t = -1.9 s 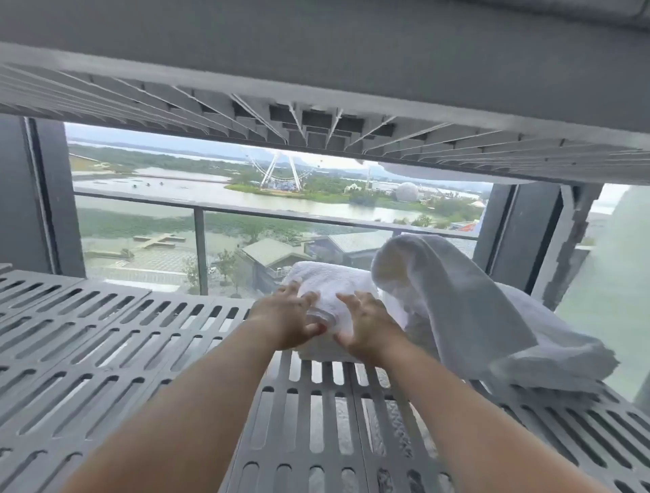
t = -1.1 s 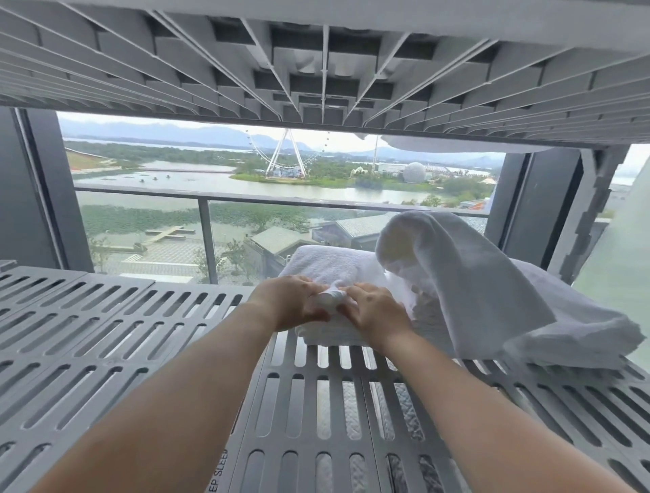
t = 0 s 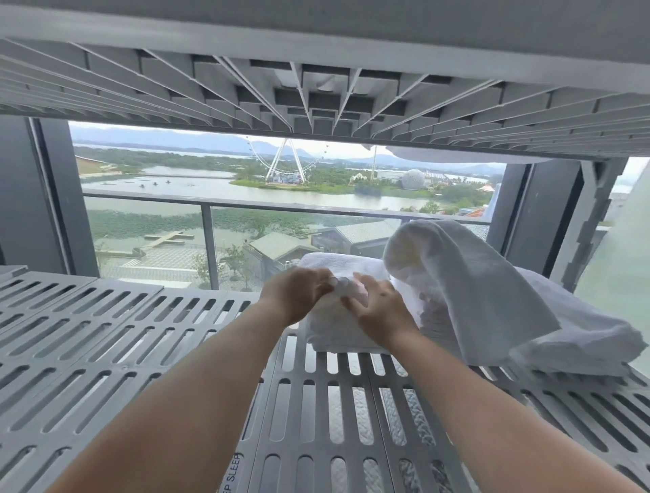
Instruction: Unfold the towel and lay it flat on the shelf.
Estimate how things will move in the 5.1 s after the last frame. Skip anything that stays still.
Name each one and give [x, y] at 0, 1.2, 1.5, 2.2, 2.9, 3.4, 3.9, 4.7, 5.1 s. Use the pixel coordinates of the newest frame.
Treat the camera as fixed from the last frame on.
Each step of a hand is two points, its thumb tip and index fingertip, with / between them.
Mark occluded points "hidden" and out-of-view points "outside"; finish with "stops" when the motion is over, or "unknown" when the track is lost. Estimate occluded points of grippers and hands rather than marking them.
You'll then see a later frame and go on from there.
white towel: [340, 280] [264, 318] [227, 331] [178, 333] stops
white towel: [467, 285] [467, 285] [467, 285] [467, 285] [467, 285] [467, 285] [463, 284] [352, 356] [358, 385]
left hand: [333, 280]/[329, 283] [227, 293]/[239, 296] [164, 309]/[176, 312] [29, 241]/[94, 249] [318, 292]/[320, 293] [407, 266]/[374, 256] [413, 262]/[399, 246] [284, 288]/[288, 291] [289, 297]/[306, 296]
right hand: [345, 297]/[355, 275] [268, 278]/[250, 274] [224, 299]/[197, 296] [204, 248]/[186, 217] [380, 299]/[376, 284] [491, 275]/[503, 261] [529, 288]/[519, 260] [432, 280]/[420, 266] [418, 302]/[409, 289]

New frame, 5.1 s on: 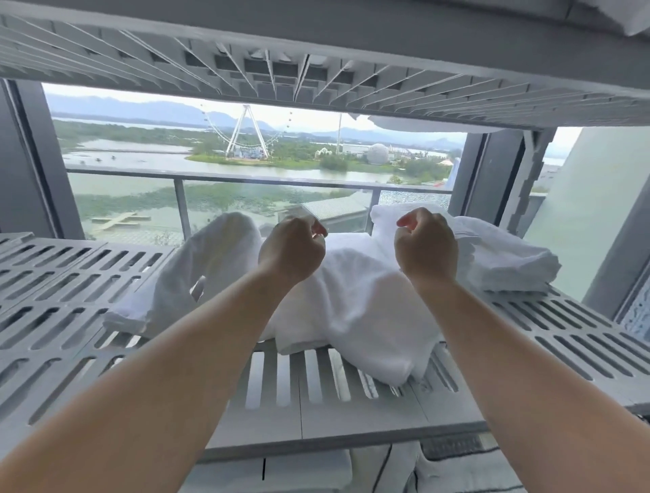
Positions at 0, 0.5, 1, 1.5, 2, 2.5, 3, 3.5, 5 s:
white towel: [198, 272] [198, 272] [198, 272] [198, 272] [198, 272] [198, 272] [198, 272] [198, 272] [221, 275]
white towel: [506, 249] [506, 249] [506, 249] [515, 240] [526, 243] [516, 244] [572, 206] [509, 312] hidden
left hand: [313, 235]/[325, 234] [428, 239]/[421, 232] [511, 242]/[500, 228] [492, 241]/[493, 238] [499, 229]/[496, 236] [486, 243]/[487, 230] [508, 214]/[495, 219] [462, 268]/[437, 273] [168, 305]/[147, 276]
right hand: [410, 231]/[403, 224] [487, 236]/[485, 233] [531, 245]/[538, 233] [527, 248]/[528, 249] [554, 237]/[553, 241] [544, 248]/[541, 245] outside [588, 315]/[581, 302] [214, 296]/[240, 258]

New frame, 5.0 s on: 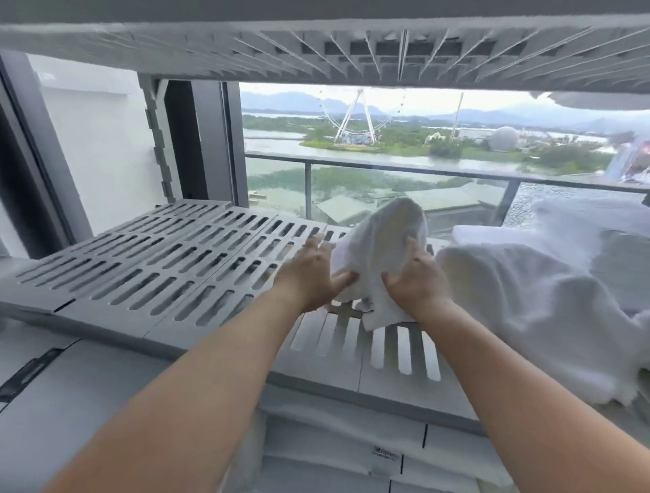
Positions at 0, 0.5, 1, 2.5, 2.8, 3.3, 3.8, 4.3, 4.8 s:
white towel: [378, 254] [341, 251] [329, 242] [311, 294] [303, 305] [344, 329] [301, 303] [297, 315] [306, 282]
left hand: [353, 273]/[331, 246] [304, 221]/[308, 223] [233, 183]/[244, 171] [251, 286]/[214, 284] [245, 276]/[227, 295] [242, 285]/[244, 299] [232, 257]/[264, 241] [236, 284]/[217, 276] [255, 249]/[261, 250]
right hand: [388, 272]/[410, 240] [375, 238]/[366, 215] [376, 192]/[363, 178] [339, 299]/[333, 295] [339, 299]/[335, 299] [299, 254]/[301, 244] [267, 263]/[277, 243] [287, 296]/[300, 290] [311, 254]/[318, 252]

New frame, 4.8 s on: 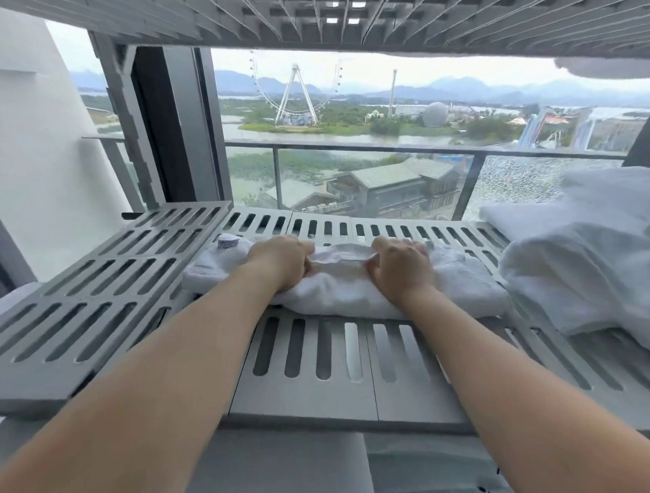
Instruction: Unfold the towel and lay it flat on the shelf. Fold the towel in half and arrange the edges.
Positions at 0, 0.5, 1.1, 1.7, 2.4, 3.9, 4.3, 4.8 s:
white towel: [340, 285] [347, 266] [366, 319] [368, 342] [344, 308] [377, 315] [347, 317] [329, 346]
left hand: [303, 258]/[306, 258] [316, 231]/[297, 223] [264, 348]/[251, 340] [275, 316]/[246, 343] [271, 201]/[280, 199] [145, 351]/[170, 321] [149, 337]/[131, 348] [127, 389]/[120, 394]
right hand: [373, 257]/[377, 253] [392, 246]/[402, 245] [421, 383]/[423, 351] [439, 362]/[455, 387] [430, 221]/[428, 217] [198, 423]/[197, 372] [184, 378]/[190, 357] [224, 274]/[224, 309]

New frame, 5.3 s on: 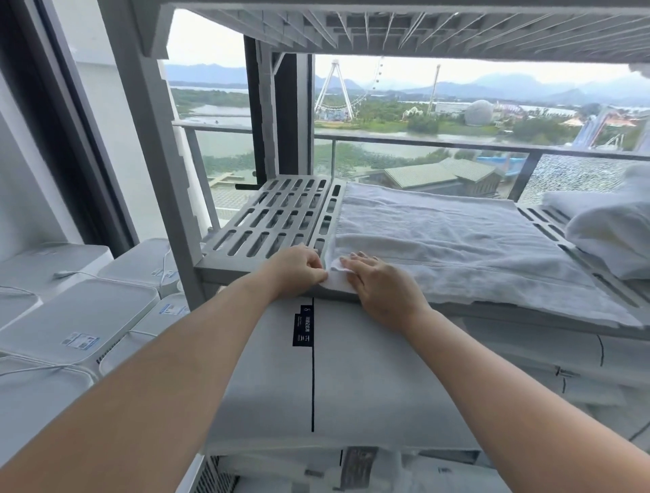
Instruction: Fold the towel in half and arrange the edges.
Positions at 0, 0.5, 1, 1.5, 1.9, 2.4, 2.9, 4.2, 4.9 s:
white towel: [452, 249] [453, 248] [445, 250] [443, 247] [442, 245] [433, 238] [458, 246] [492, 252] [506, 256]
left hand: [323, 274]/[319, 281] [321, 275]/[316, 282] [313, 275]/[308, 283] [304, 275]/[311, 272] [309, 257]/[318, 273] [426, 278]/[424, 263] [517, 324]/[511, 282] [632, 261]/[615, 273] [631, 223]/[621, 242]
right hand: [351, 271]/[342, 257] [354, 249]/[346, 231] [335, 277]/[325, 260] [327, 295]/[319, 260] [349, 298]/[353, 268] [463, 307]/[459, 267] [537, 325]/[534, 285] [628, 273]/[627, 273] outside

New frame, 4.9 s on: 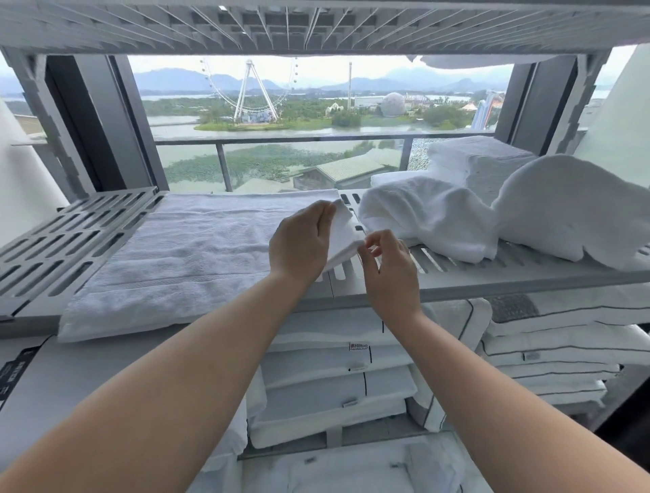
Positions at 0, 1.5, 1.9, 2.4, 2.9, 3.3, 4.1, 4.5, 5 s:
white towel: [223, 254] [242, 260] [239, 259] [243, 260] [240, 263] [244, 262] [263, 254] stops
left hand: [327, 204]/[330, 223] [363, 282]/[356, 290] [368, 292]/[355, 290] [361, 278]/[365, 269] [369, 271]/[356, 288] [380, 278]/[359, 286] [329, 296]/[309, 293] [258, 223]/[257, 224] [256, 204]/[240, 200]
right hand: [362, 246]/[367, 248] [383, 268]/[384, 272] [381, 266]/[383, 269] [385, 264]/[387, 269] [385, 265]/[388, 267] [387, 281]/[371, 277] [409, 281]/[385, 278] [339, 225]/[324, 225] [314, 192]/[304, 190]

